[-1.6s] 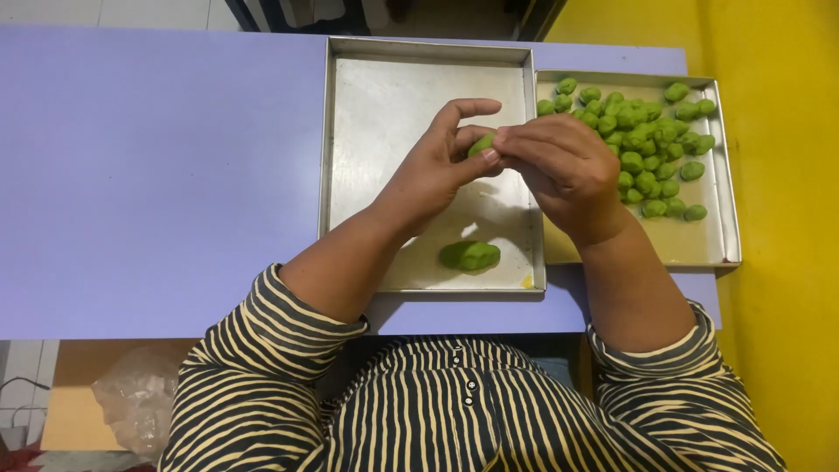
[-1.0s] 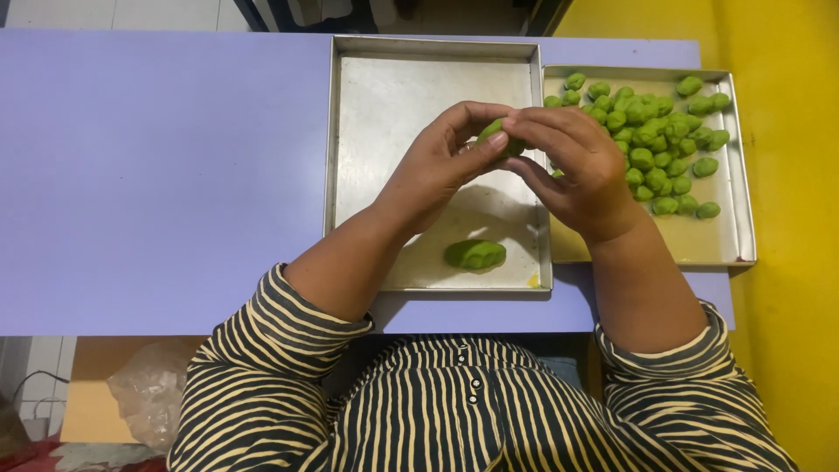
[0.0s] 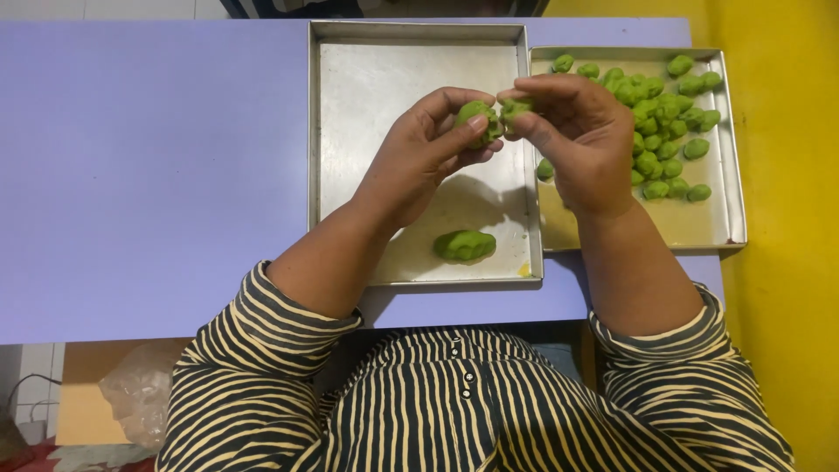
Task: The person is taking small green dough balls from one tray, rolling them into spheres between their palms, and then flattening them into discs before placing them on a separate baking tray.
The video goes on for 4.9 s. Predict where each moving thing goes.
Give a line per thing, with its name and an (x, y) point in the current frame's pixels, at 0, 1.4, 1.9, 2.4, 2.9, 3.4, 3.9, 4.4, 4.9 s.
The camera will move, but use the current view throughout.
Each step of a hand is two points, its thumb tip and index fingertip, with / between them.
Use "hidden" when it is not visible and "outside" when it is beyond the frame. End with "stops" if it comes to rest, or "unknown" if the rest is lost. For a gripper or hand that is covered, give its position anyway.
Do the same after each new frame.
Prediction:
green dough lump: (477, 123) (474, 119) (475, 128) (471, 121) (458, 109) stops
small green dough ball: (516, 114) (519, 103) (505, 126) (525, 97) (518, 108) (511, 119) (498, 125) (521, 108) (546, 88)
left hand: (482, 124)/(487, 110) (471, 113)/(484, 95) (483, 125)/(492, 105) (469, 115)/(479, 96) (454, 102)/(461, 84) stops
right hand: (514, 119)/(521, 88) (512, 111)/(520, 89) (489, 129)/(488, 112) (527, 92)/(523, 75) (503, 114)/(503, 106) (485, 141)/(493, 107) (501, 121)/(492, 110) (489, 130)/(486, 123) (547, 91)/(549, 77)

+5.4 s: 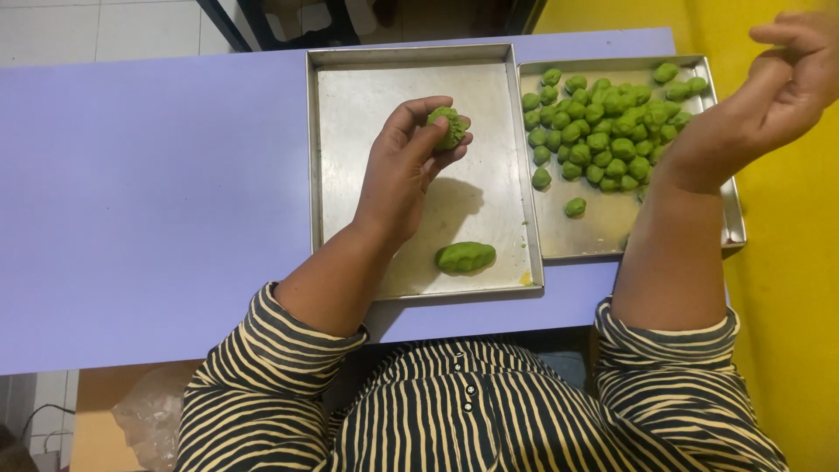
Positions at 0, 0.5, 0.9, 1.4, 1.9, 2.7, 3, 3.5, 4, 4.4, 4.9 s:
green dough lump: (446, 127) (459, 120) (479, 139) (471, 143) (472, 144) (472, 145) (463, 144) (466, 142) (461, 146) (466, 147) (452, 133)
small green dough ball: hidden hidden hidden hidden hidden hidden (501, 146) (504, 119) (499, 124) (494, 128) (490, 133)
left hand: (442, 122)/(448, 105) (451, 122)/(460, 98) (478, 145)/(480, 123) (474, 140)/(481, 116) (478, 144)/(478, 121) (474, 141)/(472, 119) (476, 143)/(474, 132) (472, 143)/(471, 120) (479, 146)/(476, 128) (471, 138)/(473, 124) (467, 131)/(463, 114)
right hand: (783, 57)/(755, 36) (544, 110)/(540, 92) (470, 158)/(478, 119) (466, 166)/(480, 118) (474, 156)/(472, 130) (473, 158)/(475, 139) (484, 149)/(487, 135) (504, 127)/(505, 106) (478, 152)/(475, 142) (507, 117)/(496, 106) (490, 135)/(489, 122)

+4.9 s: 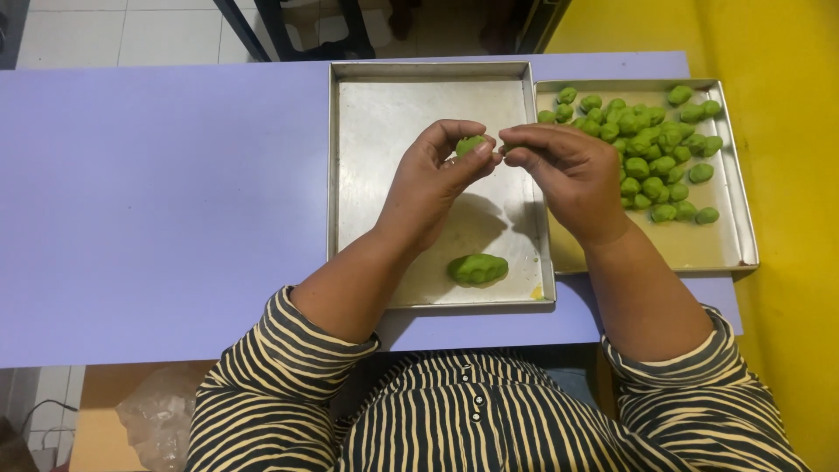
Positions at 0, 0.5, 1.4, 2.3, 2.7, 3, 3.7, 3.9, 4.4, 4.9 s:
green dough lump: (472, 147) (471, 139) (489, 158) (466, 144) (461, 139) (458, 135) (456, 135) (457, 134) (454, 134) (460, 123)
small green dough ball: (509, 148) (524, 143) (516, 155) (532, 130) (531, 139) (522, 136) (510, 142) (515, 152) (518, 153) hidden
left hand: (487, 145)/(482, 129) (480, 134)/(484, 120) (493, 152)/(494, 139) (479, 139)/(482, 128) (473, 134)/(473, 126) (471, 134)/(470, 123) (469, 132)/(468, 121) (469, 132)/(467, 122) (463, 132)/(463, 119) (449, 131)/(459, 100)
right hand: (509, 150)/(508, 137) (508, 152)/(513, 128) (511, 158)/(507, 141) (523, 135)/(519, 114) (513, 143)/(513, 129) (522, 133)/(506, 116) (509, 152)/(503, 128) (501, 169)/(503, 132) (514, 154)/(511, 138) (643, 115)/(649, 107)

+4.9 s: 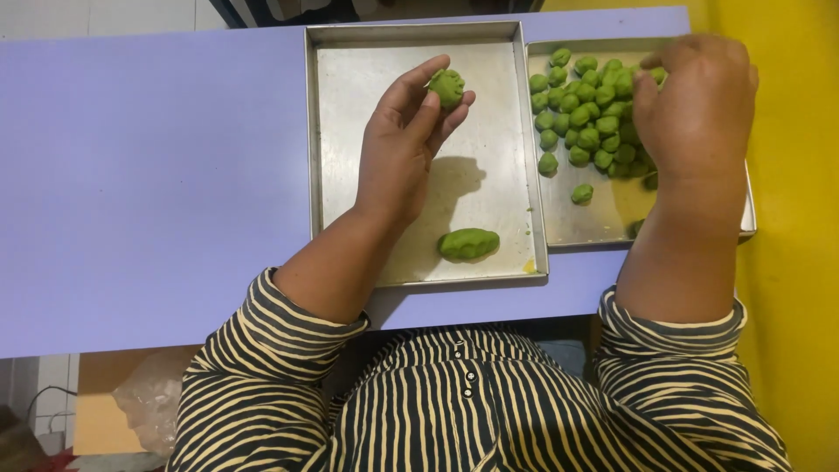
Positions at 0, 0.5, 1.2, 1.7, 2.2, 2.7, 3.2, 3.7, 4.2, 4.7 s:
green dough lump: (446, 88) (487, 116) (500, 132) (482, 116) (465, 102) (472, 107) (474, 110) (472, 109) (477, 113) hidden
small green dough ball: hidden hidden hidden (513, 112) (517, 98) (522, 96) (516, 101) (536, 97) (558, 71) hidden
left hand: (434, 96)/(444, 63) (480, 123)/(484, 102) (492, 133)/(492, 118) (479, 118)/(482, 101) (462, 107)/(468, 89) (469, 112)/(473, 93) (474, 117)/(475, 95) (471, 118)/(478, 97) (475, 122)/(482, 103) (496, 185)/(518, 190)
right hand: (642, 75)/(649, 67) (479, 146)/(490, 89) (492, 136)/(493, 122) (512, 112)/(502, 92) (505, 116)/(508, 100) (526, 86)/(514, 74) (519, 95)/(512, 82) (515, 100)/(529, 89) (538, 88)/(550, 46) (668, 82)/(674, 78)

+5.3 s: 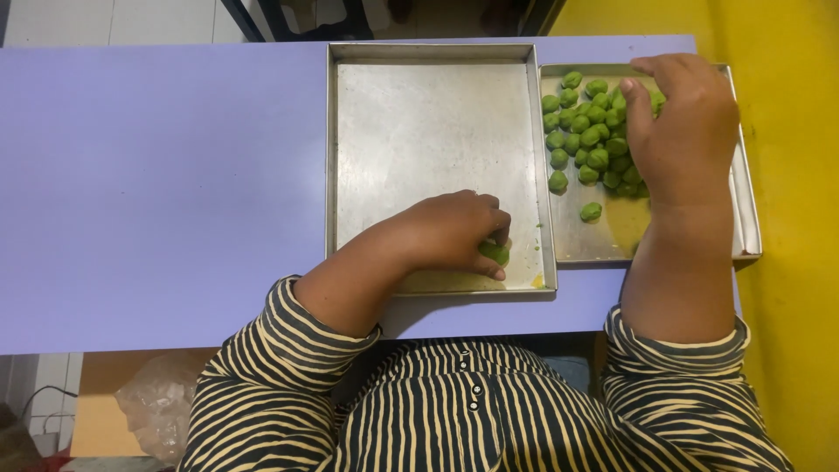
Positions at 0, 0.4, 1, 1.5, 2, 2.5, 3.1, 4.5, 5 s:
oblong green dough lump: (489, 253) (491, 256) (490, 154) (458, 156) (472, 145) (454, 160) (467, 150) (447, 160) (444, 167)
left hand: (499, 281)/(495, 250) (478, 278)/(496, 252) (477, 138)/(516, 120) (453, 95)/(468, 144) (455, 100)/(510, 114) (442, 91)/(474, 129) (452, 93)/(490, 112) (447, 93)/(470, 113) (452, 95)/(470, 140)
right hand: (632, 81)/(636, 66) (605, 92)/(608, 75) (588, 91)/(591, 73) (577, 100)/(579, 82) (571, 100)/(572, 81) (483, 176)/(487, 106) (511, 159)/(513, 95) (504, 156)/(510, 95) (500, 161)/(502, 97)

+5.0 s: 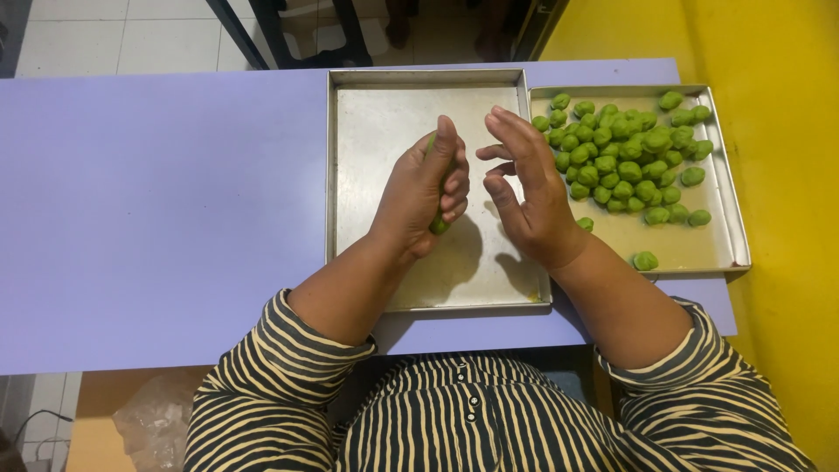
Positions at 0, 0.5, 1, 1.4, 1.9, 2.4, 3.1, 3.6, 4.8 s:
oblong green dough lump: (437, 186) (457, 158) (441, 173) (454, 194) (450, 174) (467, 182) (477, 181) (481, 164) (474, 165)
left hand: (444, 119)/(462, 160) (431, 124)/(457, 109) (419, 110)/(459, 134) (453, 123)/(473, 177) (453, 127)/(473, 129) (466, 130)/(494, 157) (472, 141)/(471, 124) (498, 165)/(490, 148) (483, 153)/(488, 151)
right hand: (491, 179)/(491, 120) (489, 177)/(488, 119) (493, 175)/(491, 121) (489, 176)/(489, 123) (496, 172)/(497, 120) (492, 171)/(492, 117) (481, 181)/(482, 142) (493, 172)/(496, 145) (516, 149)/(513, 130)

